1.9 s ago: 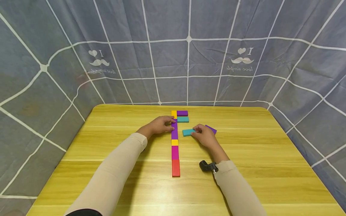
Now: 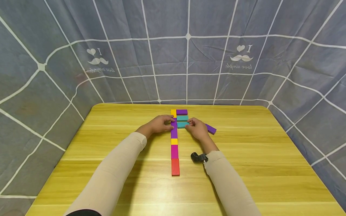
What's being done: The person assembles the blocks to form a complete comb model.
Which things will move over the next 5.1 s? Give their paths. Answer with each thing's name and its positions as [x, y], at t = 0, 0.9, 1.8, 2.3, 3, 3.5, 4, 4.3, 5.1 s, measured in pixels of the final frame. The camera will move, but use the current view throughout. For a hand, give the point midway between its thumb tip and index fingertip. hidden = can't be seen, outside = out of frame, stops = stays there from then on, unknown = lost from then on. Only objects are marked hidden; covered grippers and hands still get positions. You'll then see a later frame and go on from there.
right hand: [185, 124] [185, 123] [188, 122] [204, 121] [216, 128] [214, 131] [214, 130] [214, 130] [210, 130]

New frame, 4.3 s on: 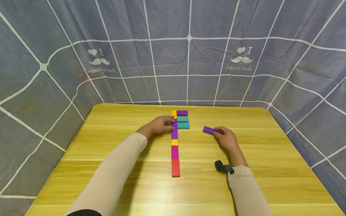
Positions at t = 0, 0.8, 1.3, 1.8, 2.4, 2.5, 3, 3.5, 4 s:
purple rectangular block: [210, 131] [206, 131] [202, 131] [199, 131] [195, 131] [194, 131] [190, 131] [187, 132] [184, 132]
right hand: [214, 131] [210, 131] [206, 131] [203, 132] [198, 131] [198, 131] [194, 131] [190, 131] [188, 132]

